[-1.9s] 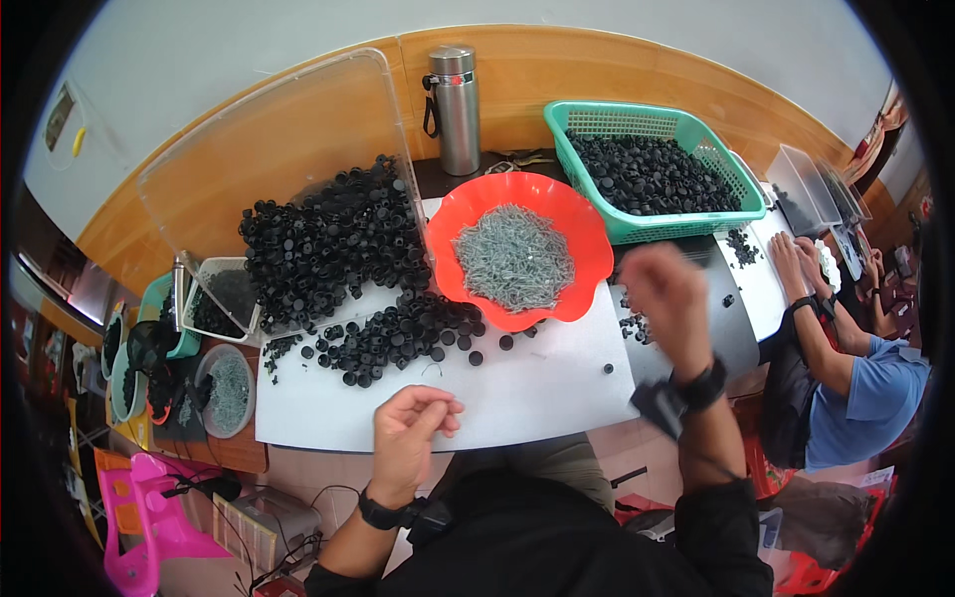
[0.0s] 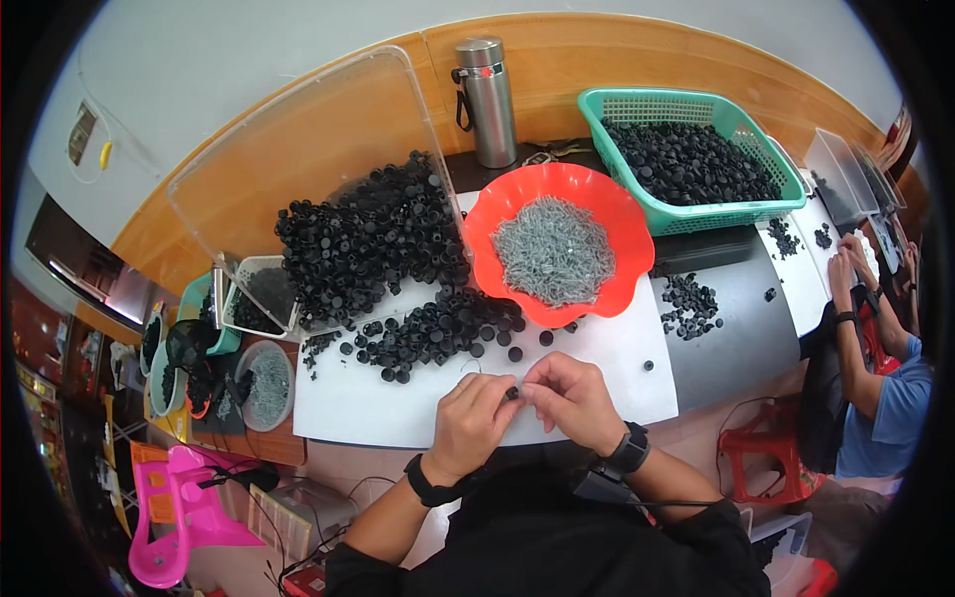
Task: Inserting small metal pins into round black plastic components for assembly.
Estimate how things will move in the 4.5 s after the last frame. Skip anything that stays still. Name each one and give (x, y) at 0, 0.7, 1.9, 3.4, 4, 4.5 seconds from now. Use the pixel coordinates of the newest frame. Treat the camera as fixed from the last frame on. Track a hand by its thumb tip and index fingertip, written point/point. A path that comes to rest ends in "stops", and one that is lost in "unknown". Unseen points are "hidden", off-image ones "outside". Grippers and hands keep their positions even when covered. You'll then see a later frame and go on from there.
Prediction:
small black plastic insert: (512, 393) (511, 392) (543, 388) hidden hidden hidden
right hand: (525, 390)/(529, 390) (537, 371)/(531, 374) (553, 388)/(542, 381) (530, 408)/(528, 396) (538, 403)/(535, 399) (532, 399)/(537, 393)

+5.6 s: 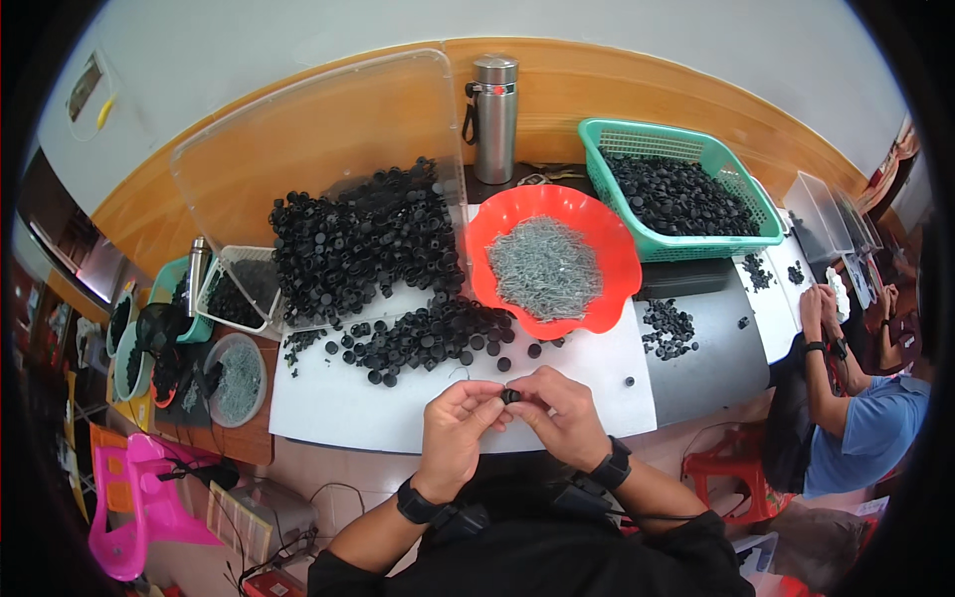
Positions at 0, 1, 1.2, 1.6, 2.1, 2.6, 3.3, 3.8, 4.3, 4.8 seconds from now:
small black plastic insert: hidden hidden hidden (386, 378) (428, 380) (488, 410) (505, 417) (534, 397) (510, 411) (525, 411)
left hand: (495, 403)/(498, 387) (401, 407)/(407, 403) (372, 398)/(377, 395) (396, 386)/(385, 372) (422, 388)/(420, 373) (487, 417)/(487, 403) (507, 426)/(509, 404) (425, 402)/(414, 378) (478, 417)/(479, 398) (495, 424)/(497, 401)
right hand: (515, 405)/(516, 383) (572, 349)/(571, 337) (578, 352)/(585, 350) (584, 395)/(588, 393) (535, 418)/(533, 411) (503, 413)/(499, 412) (524, 401)/(512, 401) (541, 400)/(535, 391) (516, 418)/(509, 406) (533, 414)/(528, 404)

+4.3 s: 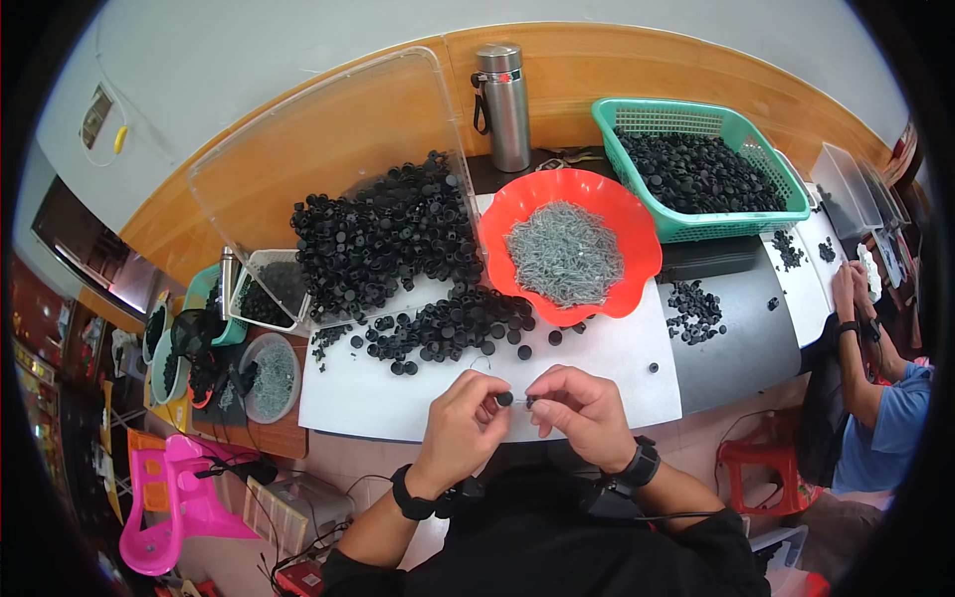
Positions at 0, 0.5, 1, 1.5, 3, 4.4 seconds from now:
round black plastic cap: (504, 398) (517, 400) (522, 405) (526, 402) (534, 404) (518, 392)
left hand: (502, 406)/(502, 387) (516, 413)/(519, 390) (517, 416)/(523, 390) (521, 410)/(530, 386) (532, 412)/(538, 389) (508, 396)/(520, 379)

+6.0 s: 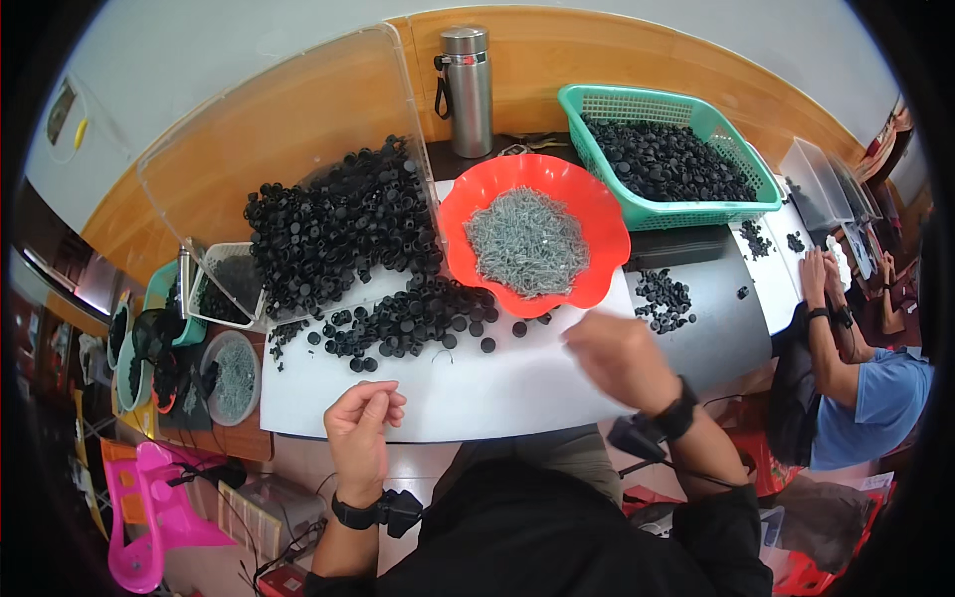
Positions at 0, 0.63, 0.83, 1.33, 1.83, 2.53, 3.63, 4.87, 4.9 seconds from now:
small black plastic insert: hidden hidden hidden hidden (430, 390) (471, 407) (489, 412) stops
left hand: (380, 393)/(392, 385) (373, 394)/(382, 387) (386, 388)/(391, 380) (402, 365)/(397, 353) (431, 396)/(427, 386) (466, 409)/(469, 395) (488, 423)/(463, 370) (455, 411)/(454, 392) (459, 411)/(460, 394)
right hand: (581, 346)/(572, 334) (554, 336)/(552, 329) (550, 334)/(550, 331) (553, 360)/(554, 354) (510, 408)/(504, 398) (484, 406)/(490, 400) (504, 398)/(484, 409) (502, 419)/(497, 406) (502, 421)/(497, 408)

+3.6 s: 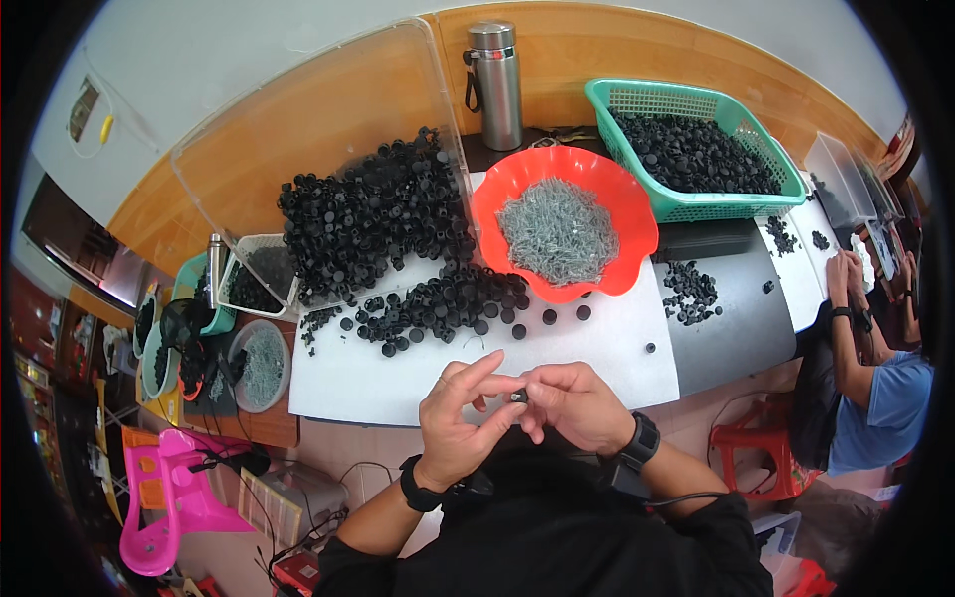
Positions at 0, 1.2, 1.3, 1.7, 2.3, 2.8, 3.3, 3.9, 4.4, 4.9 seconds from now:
round black plastic cap: hidden (493, 386) (497, 386) (504, 391) (513, 392) (512, 396) (521, 390) (530, 388) stops
left hand: (518, 406)/(496, 352) (486, 394)/(486, 375) (490, 394)/(492, 377) (495, 398)/(503, 381) (505, 400)/(510, 382) (499, 403)/(510, 384) (511, 396)/(519, 381) (518, 392)/(528, 377) (519, 388)/(531, 374) (527, 390)/(536, 374)
right hand: (534, 382)/(514, 393) (532, 402)/(527, 389) (532, 404)/(527, 391) (531, 404)/(529, 393) (531, 402)/(527, 394) (532, 400)/(531, 393) (538, 397)/(536, 389) (544, 389)/(541, 384) stops

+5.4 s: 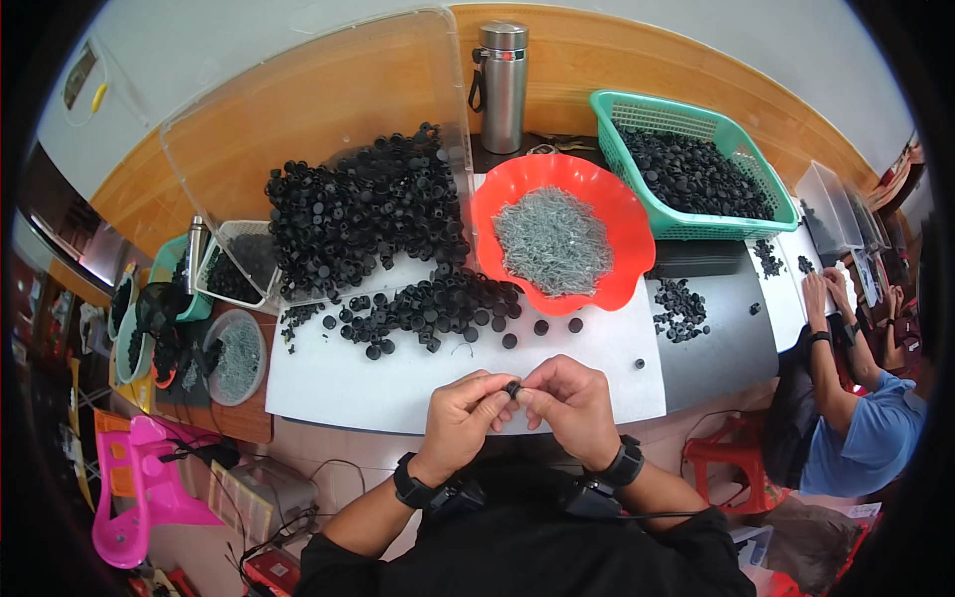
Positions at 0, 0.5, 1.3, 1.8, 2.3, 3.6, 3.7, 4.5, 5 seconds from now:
round black plastic cap: (512, 388) (499, 382) (504, 376) (581, 326) hidden hidden hidden hidden hidden
left hand: (504, 392)/(519, 380) (491, 386)/(504, 375) (493, 382)/(504, 373) (492, 387)/(507, 377) (480, 382)/(495, 370) (397, 373)/(401, 362) (409, 368)/(410, 355) (410, 341)/(411, 309) (403, 347)/(405, 326)
right hand: (523, 394)/(527, 389) (507, 385)/(512, 378) (517, 392)/(510, 370) (588, 340)/(587, 321) (630, 344)/(629, 342) (685, 329)/(693, 323) (680, 334)/(690, 328) (572, 400)/(581, 390) (534, 409)/(540, 398)

